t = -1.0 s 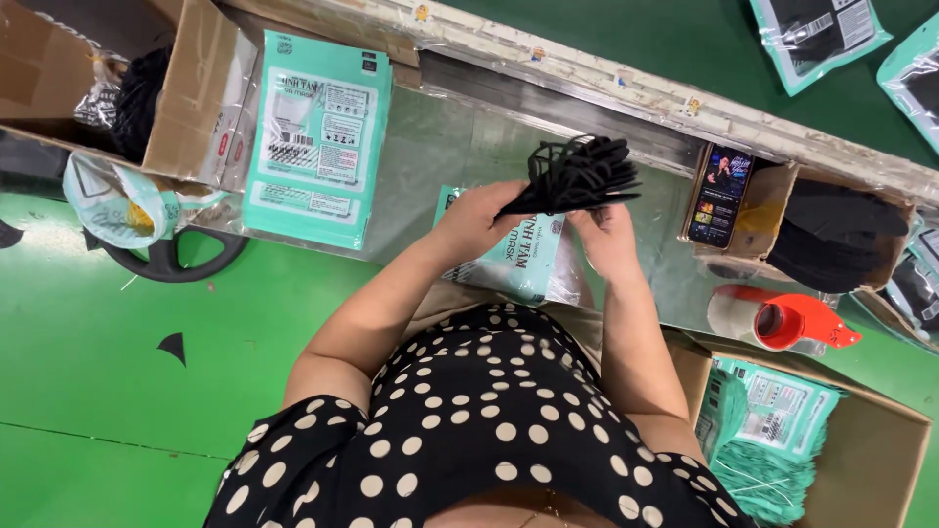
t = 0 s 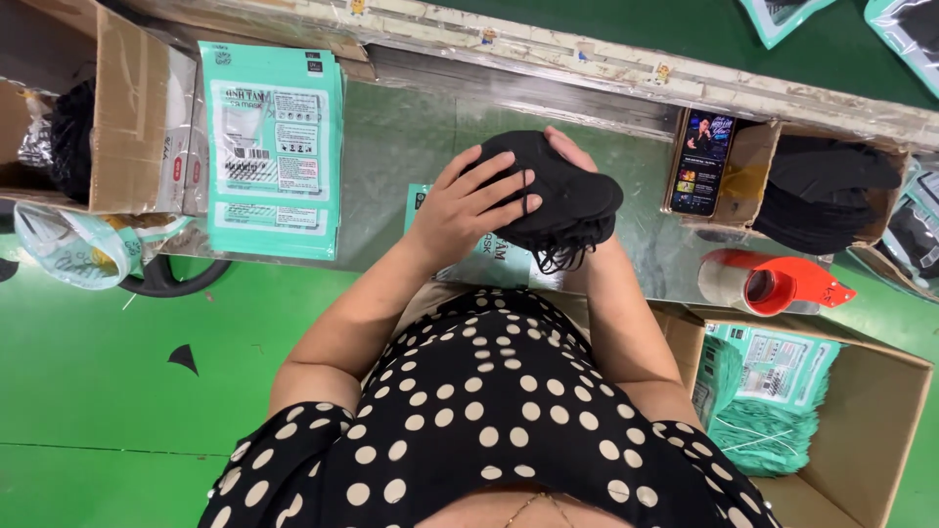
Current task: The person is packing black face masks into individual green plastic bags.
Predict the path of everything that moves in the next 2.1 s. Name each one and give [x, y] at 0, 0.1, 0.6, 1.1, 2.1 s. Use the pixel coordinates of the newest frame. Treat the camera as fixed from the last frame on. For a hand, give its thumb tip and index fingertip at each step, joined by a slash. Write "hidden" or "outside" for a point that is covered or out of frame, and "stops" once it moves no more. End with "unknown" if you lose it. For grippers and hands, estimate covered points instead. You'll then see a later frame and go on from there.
stack of black face masks: [547, 192] [545, 194] [539, 197] [518, 182] [539, 160]
green plastic bag: [273, 147] [273, 147] [273, 147] [273, 147] [394, 120]
left hand: [502, 211]/[535, 199] [500, 212]/[535, 203] [472, 199]/[518, 176] [445, 154]/[456, 109] [463, 197]/[483, 188]
right hand: [552, 182]/[552, 143] [547, 186]/[554, 142] [531, 195]/[556, 145] [532, 169]/[526, 145] [512, 175]/[515, 157]

